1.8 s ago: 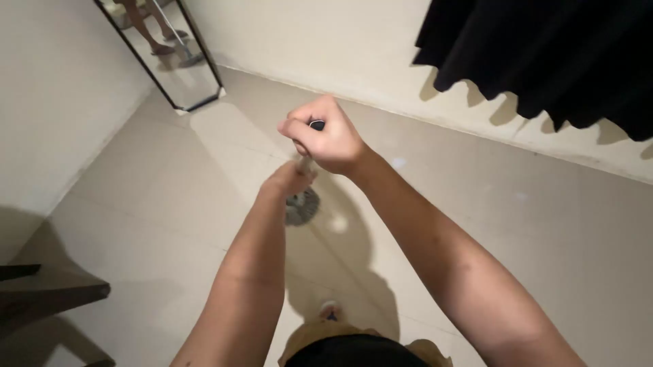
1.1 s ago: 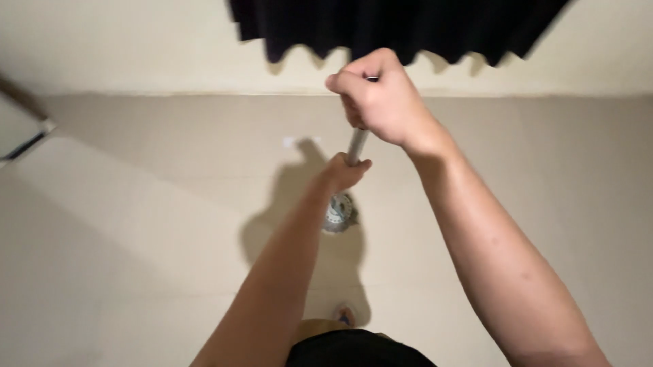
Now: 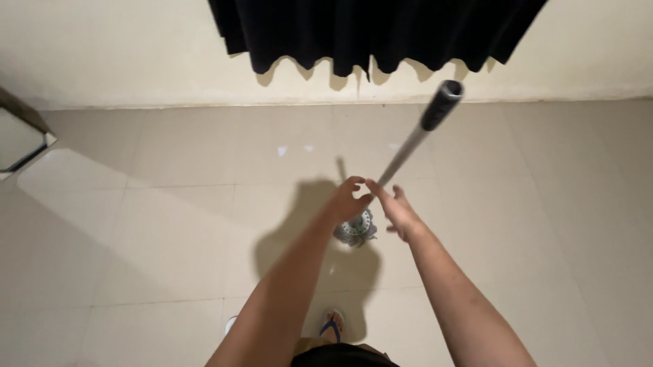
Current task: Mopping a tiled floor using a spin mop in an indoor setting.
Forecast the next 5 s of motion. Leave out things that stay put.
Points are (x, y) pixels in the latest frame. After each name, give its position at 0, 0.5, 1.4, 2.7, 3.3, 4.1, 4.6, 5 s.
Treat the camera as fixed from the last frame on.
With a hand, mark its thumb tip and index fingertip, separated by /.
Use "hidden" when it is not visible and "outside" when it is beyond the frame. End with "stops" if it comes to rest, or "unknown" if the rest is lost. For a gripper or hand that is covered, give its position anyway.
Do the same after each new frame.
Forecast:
spin mop with metal handle: (386, 178) (414, 172) stops
left hand: (372, 197)/(363, 179) (254, 230)/(253, 217) outside outside outside outside outside outside
right hand: (368, 183)/(397, 186) (295, 188)/(289, 203) outside outside outside outside outside outside

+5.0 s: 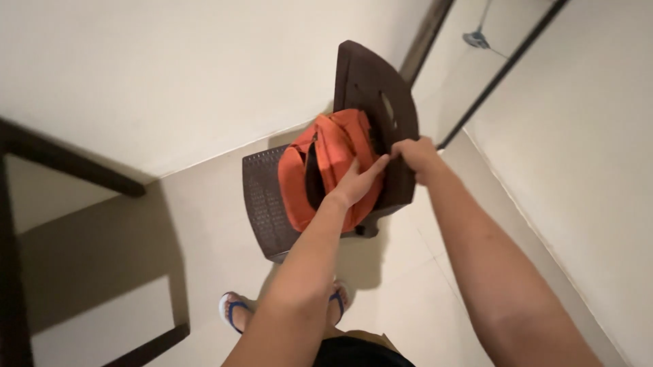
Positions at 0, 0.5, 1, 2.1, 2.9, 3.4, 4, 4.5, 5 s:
dark brown plastic chair: (357, 173) (401, 177) (395, 159) (335, 112) stops
orange backpack: (329, 171) (387, 168) (375, 156) (330, 87) stops
left hand: (386, 158)/(361, 154) (459, 179)/(435, 158) (388, 164)/(384, 157) (356, 115)/(357, 109) (353, 148)/(358, 142) (420, 196)/(422, 191) outside outside outside
right hand: (394, 152)/(397, 152) (464, 150)/(470, 139) (443, 131)/(481, 116) (416, 86)/(387, 89) (398, 129)/(400, 119) (464, 201)/(472, 193) outside outside outside

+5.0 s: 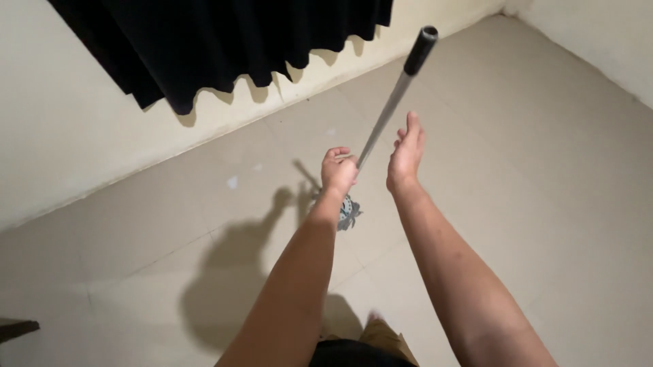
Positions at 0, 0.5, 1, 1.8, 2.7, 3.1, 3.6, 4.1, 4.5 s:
spin mop with metal handle: (375, 133) (334, 155) (180, 289) outside hidden hidden hidden hidden hidden
left hand: (355, 159)/(347, 151) (346, 155)/(340, 144) (205, 246)/(212, 261) outside outside unknown
right hand: (413, 118)/(410, 120) (321, 99)/(318, 116) outside/(22, 313) unknown

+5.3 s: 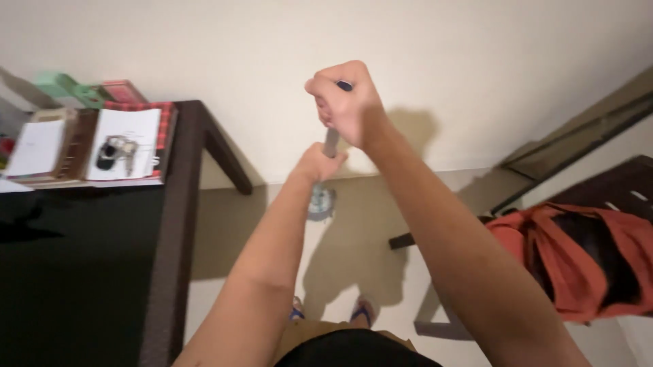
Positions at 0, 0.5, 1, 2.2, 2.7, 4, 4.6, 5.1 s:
spin mop with metal handle: (331, 149) (342, 167) (270, 186) (349, 212) (281, 228) (298, 127) (327, 73) (257, 70)
left hand: (346, 155)/(335, 162) (359, 158)/(354, 153) (291, 184)/(280, 192) (356, 210)/(348, 215) (290, 220)/(288, 219) (307, 138)/(300, 135) (338, 98)/(335, 93) (269, 100)/(263, 106)
right hand: (309, 82)/(327, 107) (309, 132)/(332, 151) (253, 162)/(278, 178) (342, 174)/(373, 191) (281, 205)/(306, 226) (288, 77)/(297, 100) outside/(314, 14) outside/(252, 3)

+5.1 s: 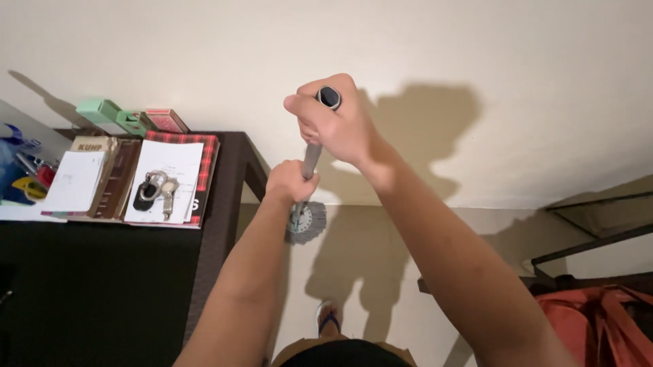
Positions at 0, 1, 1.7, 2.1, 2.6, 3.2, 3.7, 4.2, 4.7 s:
spin mop with metal handle: (309, 168) (456, 176) (469, 189) (549, 202) (529, 198) (427, 174) (450, 161) (393, 193) (373, 216)
left hand: (316, 179)/(307, 182) (437, 181)/(431, 184) (436, 190)/(430, 188) (510, 201)/(500, 200) (498, 201)/(487, 200) (415, 174)/(406, 174) (440, 156)/(430, 158) (382, 195)/(371, 197) (361, 210)/(359, 205)
right hand: (291, 100)/(320, 129) (483, 119)/(512, 148) (555, 118)/(584, 153) outside (613, 132)/(627, 171) (460, 136)/(451, 132) (543, 43)/(527, 93) (425, 111)/(431, 152) (397, 165)/(407, 189)

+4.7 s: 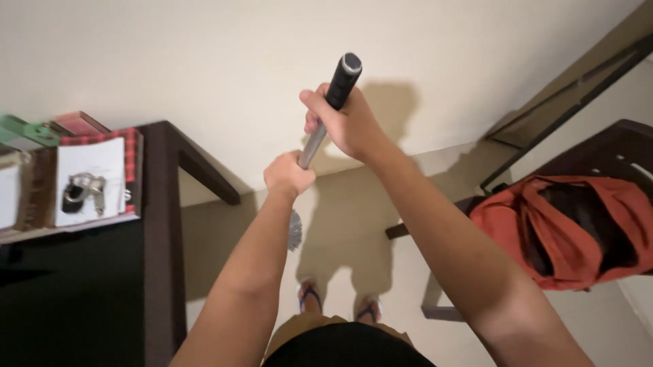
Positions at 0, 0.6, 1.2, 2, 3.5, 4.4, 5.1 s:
spin mop with metal handle: (307, 158) (250, 154) (243, 161) (276, 153) stops
left hand: (307, 167)/(306, 164) (264, 156)/(249, 164) (255, 180)/(235, 174) (273, 160)/(282, 176) (344, 188)/(329, 186) (349, 194)/(332, 184) (348, 212)/(334, 195)
right hand: (303, 94)/(318, 116) (247, 155)/(262, 125) (223, 170)/(242, 147) (341, 150)/(337, 164) (410, 167)/(395, 179) (398, 186)/(398, 193) (384, 223)/(397, 203)

